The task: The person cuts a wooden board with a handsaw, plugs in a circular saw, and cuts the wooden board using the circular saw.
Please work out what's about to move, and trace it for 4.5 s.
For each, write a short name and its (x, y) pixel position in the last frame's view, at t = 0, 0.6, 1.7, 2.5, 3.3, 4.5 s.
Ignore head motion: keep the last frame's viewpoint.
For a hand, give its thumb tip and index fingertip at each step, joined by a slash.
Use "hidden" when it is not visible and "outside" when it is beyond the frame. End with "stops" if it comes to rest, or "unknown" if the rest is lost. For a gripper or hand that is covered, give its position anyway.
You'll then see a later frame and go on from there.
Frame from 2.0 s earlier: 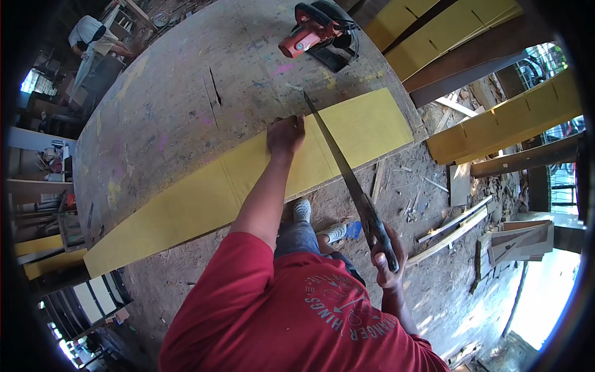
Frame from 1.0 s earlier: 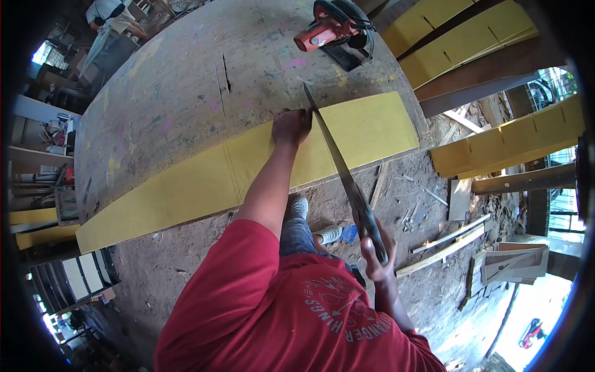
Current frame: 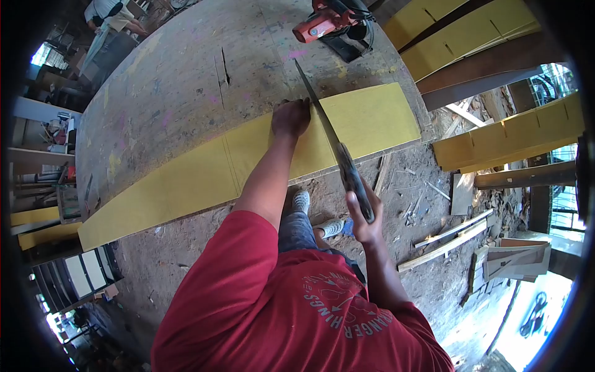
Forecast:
handsaw with dark handle: (335, 142) (336, 148) (344, 180) (337, 154) (335, 149) (369, 138)
long yellow wooden board: (242, 163) (242, 161) (240, 162) (241, 163) (241, 163) (270, 153)
left hand: (307, 100)/(301, 110) (308, 101)/(302, 112) (306, 100)/(300, 110) (307, 100)/(301, 110) (308, 100)/(302, 109) (347, 101)/(343, 90)
right hand: (349, 199)/(356, 180) (347, 206)/(358, 181) (361, 246)/(367, 220) (348, 216)/(358, 193) (347, 203)/(356, 179) (378, 200)/(390, 178)

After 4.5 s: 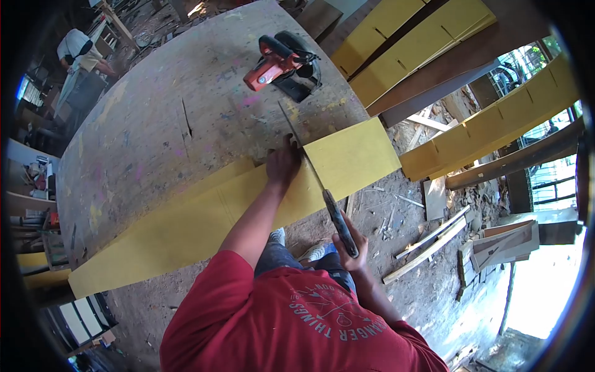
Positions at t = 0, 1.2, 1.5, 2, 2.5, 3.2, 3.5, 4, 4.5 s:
handsaw with dark handle: (319, 181) (415, 130) (438, 139) (447, 137) (428, 146) (430, 147) (418, 134) (425, 142) (430, 156)
long yellow wooden board: (232, 206) (342, 155) (341, 152) (352, 154) (340, 156) stops
left hand: (298, 146)/(293, 135) (371, 110)/(361, 96) (374, 112)/(362, 97) (412, 147)/(411, 134) (375, 114)/(360, 98) (376, 113)/(367, 111) (375, 114)/(366, 113) (375, 115)/(366, 113) (375, 114)/(370, 104)
right hand: (334, 237)/(344, 214) (434, 163)/(429, 152) (473, 183)/(462, 179) (473, 178)/(461, 170) (455, 184)/(446, 172) (448, 182)/(442, 171) (434, 164)/(429, 154) (445, 175)/(439, 163) (452, 194)/(447, 179)

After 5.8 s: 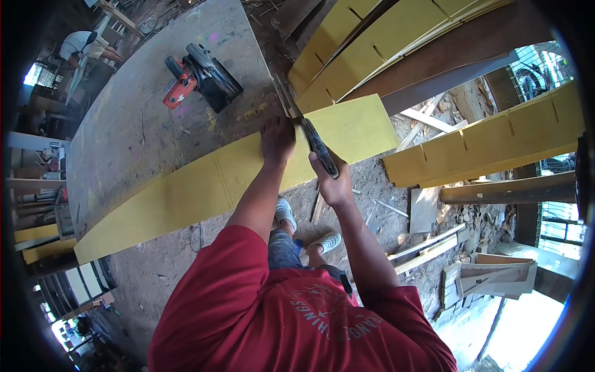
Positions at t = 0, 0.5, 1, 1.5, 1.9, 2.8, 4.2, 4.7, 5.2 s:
handsaw with dark handle: (304, 126) (307, 132) (314, 147) (323, 168) (332, 195) (305, 131) (333, 197) (321, 164) (334, 172)
right hand: (314, 162)/(323, 149) (318, 167)/(324, 152) (325, 187)/(332, 166) (337, 215)/(344, 191) (349, 253)/(355, 227) (317, 168)/(324, 149) (350, 256)/(358, 231) (328, 202)/(339, 178) (353, 225)/(358, 203)

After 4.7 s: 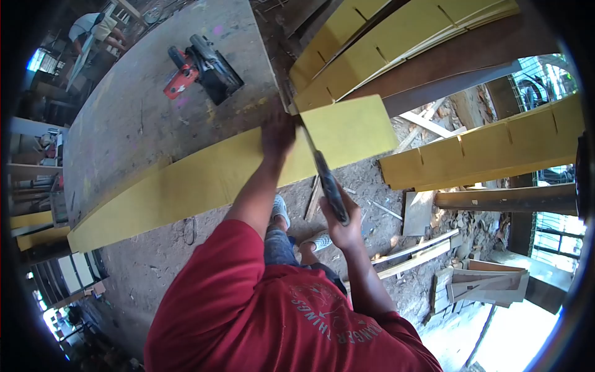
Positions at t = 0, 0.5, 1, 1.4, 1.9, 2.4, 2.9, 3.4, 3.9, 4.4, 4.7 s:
handsaw with dark handle: (318, 160) (331, 168) (310, 134) (343, 203) (379, 199) (336, 214) (347, 209) (335, 195) (327, 190) (327, 186) (325, 184)
left hand: (292, 120)/(286, 112) (293, 124)/(287, 121) (295, 124)/(289, 121) (295, 122)/(288, 121) (319, 156)/(314, 145) (312, 178)/(311, 177) (272, 126)/(277, 130) (296, 136)/(287, 117) stops
right hand: (323, 199)/(335, 175) (347, 222)/(354, 200) (316, 175)/(325, 158) (359, 269)/(368, 247) (418, 286)/(406, 275) (397, 284)/(380, 277) (387, 281)/(369, 268) (352, 260)/(356, 241) (336, 244)/(348, 219) (339, 244)/(350, 217) (341, 250)/(351, 225)

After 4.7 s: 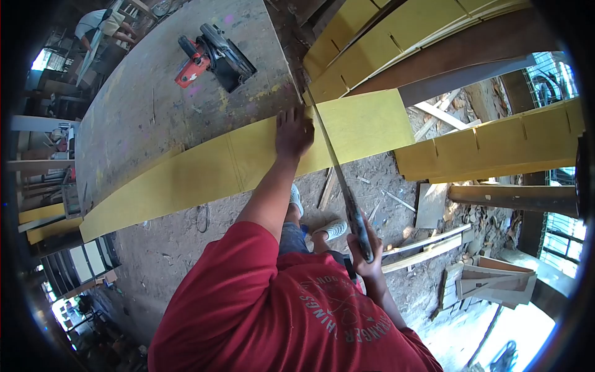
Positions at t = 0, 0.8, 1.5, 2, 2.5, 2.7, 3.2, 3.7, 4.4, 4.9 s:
handsaw with dark handle: (338, 172) (336, 167) (375, 178) (298, 199) (286, 201) (298, 209) (310, 202) (292, 161) (295, 161) (301, 186)
long yellow wooden board: (244, 161) (244, 160) (237, 161) (211, 191) stops
left hand: (309, 123)/(301, 106) (308, 122)/(301, 104) (308, 123)/(303, 107) (269, 125)/(277, 105) (263, 139)/(264, 112) (273, 148)/(273, 121) (282, 150)/(277, 133) (283, 155)/(297, 141) (285, 147)/(297, 130) (292, 139)/(295, 122)
right hand: (353, 239)/(364, 214) (348, 229)/(358, 204) (410, 283)/(395, 271) (301, 282)/(326, 256) (298, 284)/(318, 258) (310, 291)/(331, 265) (317, 268)/(343, 238) (283, 240)/(304, 199) (287, 240)/(309, 199) (293, 286)/(326, 238)

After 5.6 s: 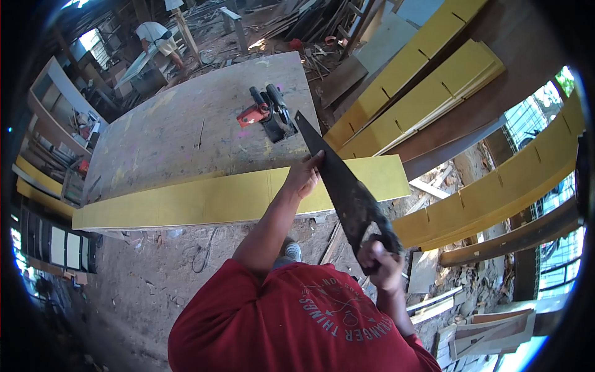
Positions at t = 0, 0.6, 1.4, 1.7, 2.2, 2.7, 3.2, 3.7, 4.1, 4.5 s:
handsaw with dark handle: (345, 189) (357, 178) (365, 188) (321, 209) (232, 260) (147, 277) (112, 286) (85, 270) (72, 275) (62, 272)
left hand: (319, 152)/(324, 150) (298, 119)/(301, 120) (319, 157)/(323, 143) (269, 203)/(272, 195) (180, 266)/(179, 263) (123, 285)/(125, 284) (100, 297)/(100, 294) (78, 282)/(78, 283) (71, 287)/(71, 284) (59, 280)/(58, 276)
right hand: (376, 244)/(372, 249) (447, 267)/(426, 252) (426, 257)/(405, 264) (414, 249)/(394, 252) (352, 253)/(334, 262) (228, 279)/(220, 288) (146, 264)/(150, 278) (98, 230)/(101, 242) (74, 260)/(75, 257) (68, 260)/(66, 261)

